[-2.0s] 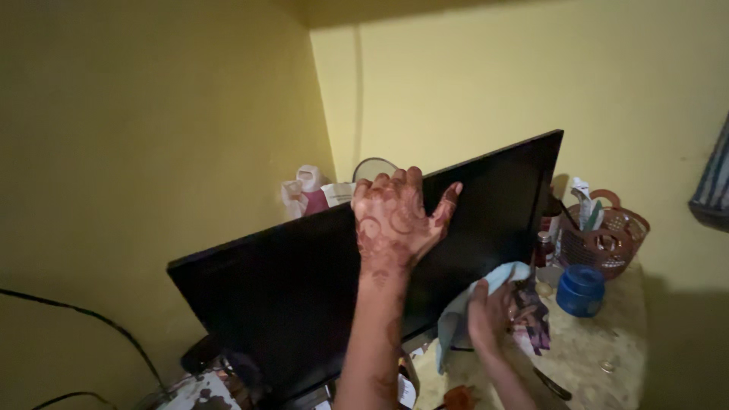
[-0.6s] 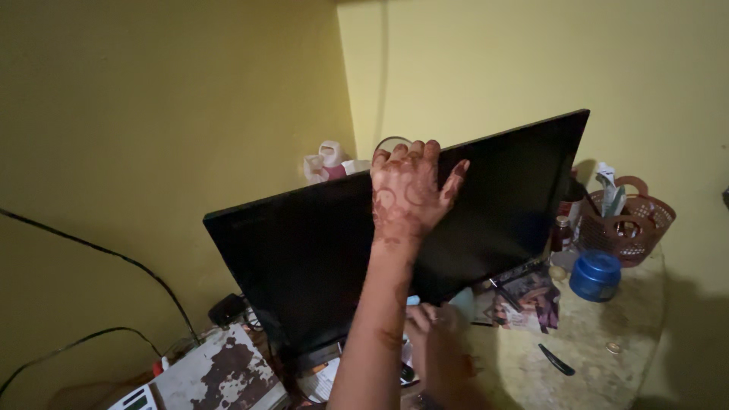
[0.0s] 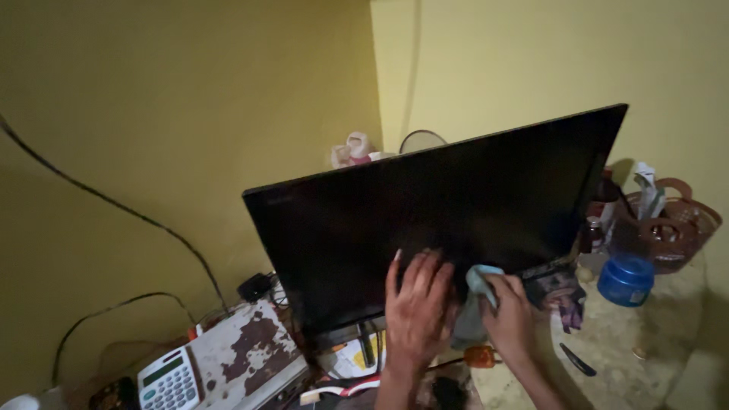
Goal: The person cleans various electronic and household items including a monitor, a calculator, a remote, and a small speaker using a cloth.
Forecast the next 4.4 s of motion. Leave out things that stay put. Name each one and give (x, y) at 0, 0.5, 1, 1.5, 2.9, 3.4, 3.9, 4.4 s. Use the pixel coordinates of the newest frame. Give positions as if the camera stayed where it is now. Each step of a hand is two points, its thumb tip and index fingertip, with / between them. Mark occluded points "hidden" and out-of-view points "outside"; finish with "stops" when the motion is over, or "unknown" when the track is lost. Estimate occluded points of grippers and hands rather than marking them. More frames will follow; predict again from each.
light blue cloth: (476, 298) (408, 301) (470, 299) (425, 295) (419, 293) (348, 320) (434, 298) (362, 316)
left hand: (450, 304)/(445, 265) (409, 360)/(386, 328) (416, 367)/(401, 330) (389, 351)/(363, 327) (394, 373)/(370, 346) (360, 376)/(323, 350) (376, 370)/(345, 349) (374, 372)/(341, 343)
right hand: (484, 298)/(487, 278) (393, 318)/(395, 306) (472, 291)/(480, 283) (412, 314)/(417, 301) (410, 308)/(417, 290) (335, 338)/(320, 335) (426, 321)/(414, 308) (354, 339)/(349, 334)

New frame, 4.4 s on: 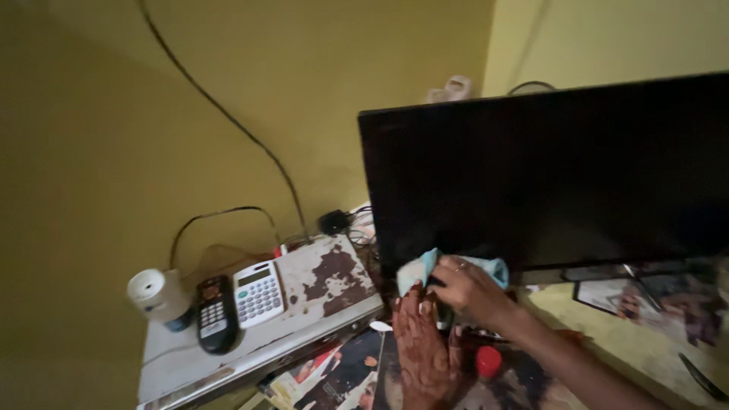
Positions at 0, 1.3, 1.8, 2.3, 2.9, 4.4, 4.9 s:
light blue cloth: (444, 272) (433, 178) (399, 152) (395, 154) (424, 162) (388, 193) (418, 139)
left hand: (453, 326)/(423, 292) (468, 223)/(438, 185) (450, 153)/(397, 121) (442, 153)/(400, 118) (428, 123)/(394, 127) (390, 175)/(369, 143) (424, 100)/(413, 92)
right hand: (433, 292)/(428, 287) (481, 192)/(465, 162) (494, 111)/(495, 93) (502, 118)/(500, 105) (509, 119)/(510, 107) (500, 122)/(501, 110) (499, 152)/(508, 104)

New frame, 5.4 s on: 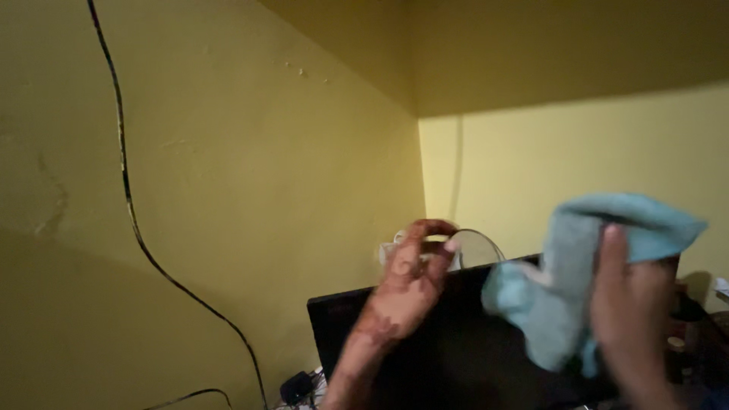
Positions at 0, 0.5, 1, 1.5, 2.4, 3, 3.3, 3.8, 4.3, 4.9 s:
light blue cloth: (583, 271) (497, 297) (455, 294) (620, 256) (637, 253) (593, 282) (643, 263) (662, 293) (609, 278) (658, 273)
left hand: (453, 247)/(452, 237) (403, 254)/(395, 262) (400, 246)/(386, 272) (415, 256)/(398, 276) (408, 262)/(397, 268) (561, 227)/(521, 242) (570, 226)/(529, 242) (583, 239)/(540, 261) (583, 222)/(537, 249) (585, 229)/(536, 264)
right hand: (615, 237)/(598, 249) (517, 223)/(493, 228) (414, 293)/(411, 265) (616, 246)/(605, 230) (620, 258)/(616, 233) (551, 274)/(545, 256) (612, 234)/(622, 207) (641, 262)/(677, 273) (578, 289)/(596, 269) (632, 259)/(666, 239)

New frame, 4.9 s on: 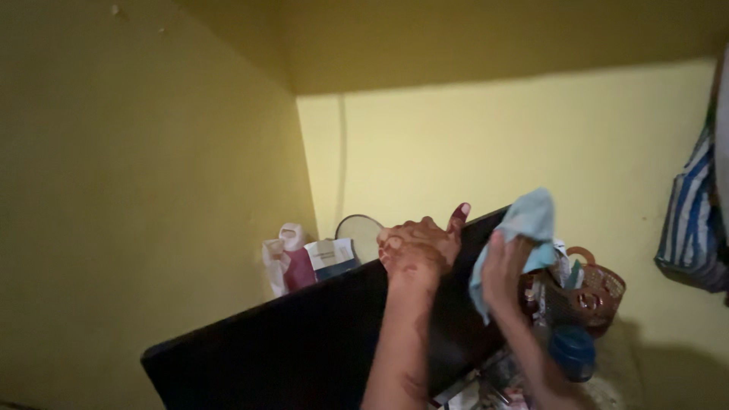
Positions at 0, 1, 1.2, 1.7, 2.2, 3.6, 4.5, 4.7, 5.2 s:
light blue cloth: (518, 241) (474, 267) (513, 247) (512, 235) (514, 310) (500, 347) (270, 327) outside (261, 399)
left hand: (467, 209)/(426, 246) (465, 209)/(427, 251) (469, 209)/(431, 250) (462, 209)/(430, 254) (460, 216)/(427, 252) (455, 224)/(416, 260) (174, 282)/(219, 294) (213, 321)/(231, 306) (208, 309)/(240, 305)
right hand: (500, 232)/(521, 212) (456, 287)/(450, 269) (487, 255)/(482, 261) (488, 241)/(481, 241) (511, 291)/(527, 296) (500, 316)/(508, 323) (219, 384)/(214, 350) outside/(221, 398) outside/(241, 379)

